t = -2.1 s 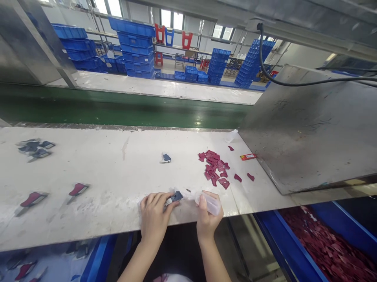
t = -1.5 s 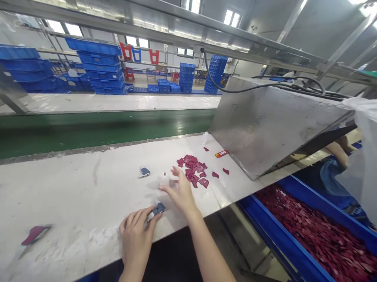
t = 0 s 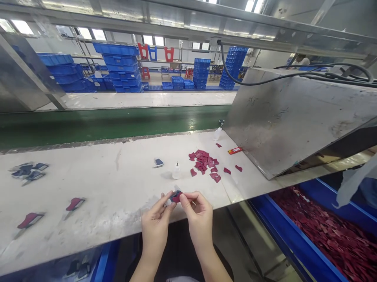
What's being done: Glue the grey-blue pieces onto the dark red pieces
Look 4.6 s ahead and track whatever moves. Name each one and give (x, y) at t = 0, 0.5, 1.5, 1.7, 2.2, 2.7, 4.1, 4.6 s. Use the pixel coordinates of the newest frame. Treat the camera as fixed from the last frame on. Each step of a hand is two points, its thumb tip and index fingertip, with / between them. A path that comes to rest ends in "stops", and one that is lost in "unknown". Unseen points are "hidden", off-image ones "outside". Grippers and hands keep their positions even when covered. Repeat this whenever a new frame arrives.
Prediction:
grey-blue piece: (175, 195) (176, 195) (181, 197) (182, 199) (183, 197) (182, 197) (136, 202) hidden
dark red piece: (176, 199) (178, 199) (184, 201) (184, 204) (185, 202) (183, 203) (139, 198) hidden
left hand: (176, 202)/(172, 192) (177, 204)/(172, 193) (178, 206)/(174, 195) (180, 208)/(176, 197) (179, 207)/(178, 197) (178, 206)/(179, 198) (133, 200)/(134, 198) (92, 156)/(87, 152)
right hand: (182, 195)/(181, 199) (183, 196)/(182, 200) (191, 197)/(180, 188) (189, 198)/(178, 195) (186, 201)/(180, 198) (185, 198)/(180, 198) (166, 198)/(162, 195) (174, 185)/(172, 179)

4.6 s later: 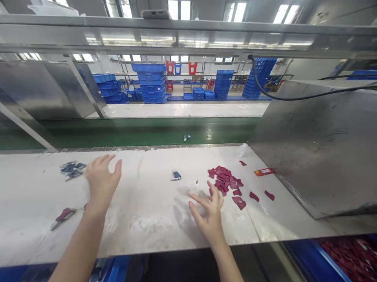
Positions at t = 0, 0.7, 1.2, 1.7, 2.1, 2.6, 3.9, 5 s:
clear plastic glue bottle: (195, 190) (198, 195) (218, 212) (211, 226) (210, 224) (213, 223) (210, 226) (221, 221)
grey-blue piece: (187, 138) (181, 132) (186, 183) (185, 211) stops
left hand: (121, 161)/(117, 157) (179, 137)/(177, 135) (176, 178)/(178, 185) (184, 216)/(185, 211) (182, 216)/(185, 211) (184, 215)/(185, 212) stops
right hand: (192, 203)/(190, 196) (189, 204)/(191, 194) (206, 209)/(211, 201) (200, 220)/(203, 213) (200, 218)/(202, 211) (203, 216)/(204, 210) (202, 218)/(200, 216) (211, 215)/(214, 209)

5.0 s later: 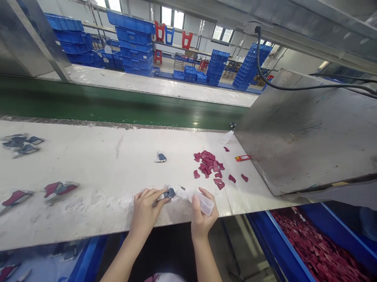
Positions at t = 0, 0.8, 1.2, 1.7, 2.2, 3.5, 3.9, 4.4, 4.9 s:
clear plastic glue bottle: (202, 201) (180, 176) stops
grey-blue piece: (168, 194) (164, 190) (166, 193) (175, 198) (176, 201) (181, 202) (179, 204) (180, 204) (178, 213)
dark red piece: (196, 174) (197, 173) (191, 187) (175, 206) (175, 208) (182, 210) stops
left hand: (167, 196)/(168, 193) (163, 194)/(162, 188) (165, 197)/(162, 186) (172, 209)/(170, 194) (174, 214)/(172, 196) (181, 211)/(180, 199) (179, 212)/(180, 201) (179, 217)/(181, 199) (174, 215)/(178, 208)
right hand: (193, 196)/(197, 191) (197, 174)/(199, 171) (195, 186)/(192, 184) (181, 203)/(181, 205) (180, 206)/(180, 211) (191, 204)/(182, 200) (188, 203)/(180, 202) (187, 201)/(180, 204) (197, 215)/(185, 201)

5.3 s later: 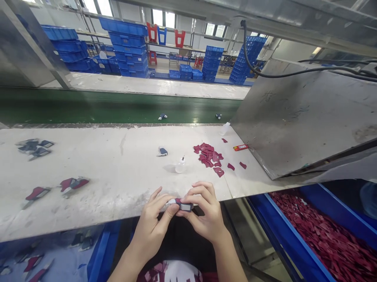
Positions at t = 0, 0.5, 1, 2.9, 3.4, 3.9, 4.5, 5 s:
clear plastic glue bottle: (181, 166) (181, 166) (181, 166) (190, 163) (198, 168) (203, 173) (214, 187) (198, 193)
grey-blue piece: (182, 205) (178, 204) (149, 188) hidden hidden hidden hidden hidden
dark red piece: (180, 201) (179, 200) (151, 185) hidden hidden hidden hidden hidden
grey-blue piece: (219, 116) (219, 116) (219, 116) hidden (163, 156) (162, 183) (179, 185) (177, 176)
grey-blue piece: hidden hidden hidden (187, 117) (170, 168) stops
left hand: (177, 204)/(183, 203) (172, 201)/(181, 201) (143, 189)/(147, 187) (189, 121)/(187, 119) (166, 164)/(158, 164) (165, 187)/(167, 167) (175, 190)/(176, 176) (172, 189)/(173, 185)
right hand: (179, 208)/(181, 203) (176, 204)/(183, 191) (170, 195)/(163, 185) (184, 167)/(185, 156) (192, 167)/(196, 158) (192, 170)/(202, 163) (206, 181)/(210, 176) (190, 190)/(192, 185)

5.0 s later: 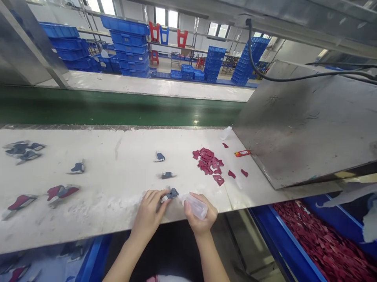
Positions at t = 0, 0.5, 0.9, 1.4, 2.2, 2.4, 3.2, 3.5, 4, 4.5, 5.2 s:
clear plastic glue bottle: (196, 207) (195, 204) (197, 204) (197, 205) (202, 205) (201, 205) (192, 205) (191, 204) (194, 204) (186, 174) (181, 172)
right hand: (187, 202)/(190, 197) (187, 199)/(189, 195) (189, 198)/(190, 195) (189, 198)/(190, 195) (196, 199)/(194, 199) (196, 199)/(193, 200) (187, 200)/(185, 199) (185, 199)/(185, 197) (189, 200)/(188, 197) (179, 175)/(188, 168) (221, 182)/(217, 180)

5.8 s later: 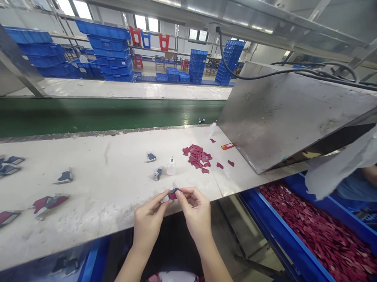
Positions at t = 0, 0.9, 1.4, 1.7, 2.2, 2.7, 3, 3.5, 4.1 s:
grey-blue piece: (172, 193) (174, 194) (178, 195) (178, 197) (178, 196) (179, 196) (180, 198) (175, 197) (174, 198)
dark red piece: (173, 196) (174, 197) (179, 200) (179, 202) (179, 200) (179, 201) (180, 203) (175, 201) (173, 203)
left hand: (169, 200)/(169, 191) (173, 200)/(171, 192) (176, 205)/(175, 196) (178, 205)/(177, 196) (177, 203)/(177, 195) (177, 205)/(176, 196) (177, 206)/(177, 198) (173, 205)/(171, 196) (171, 207)/(170, 198)
right hand: (178, 192)/(177, 192) (178, 197)/(176, 193) (183, 195)/(178, 191) (184, 196)/(178, 193) (184, 197)/(178, 192) (183, 199)/(179, 193) (184, 199)/(181, 195) (180, 198)/(175, 188) (178, 201)/(174, 193)

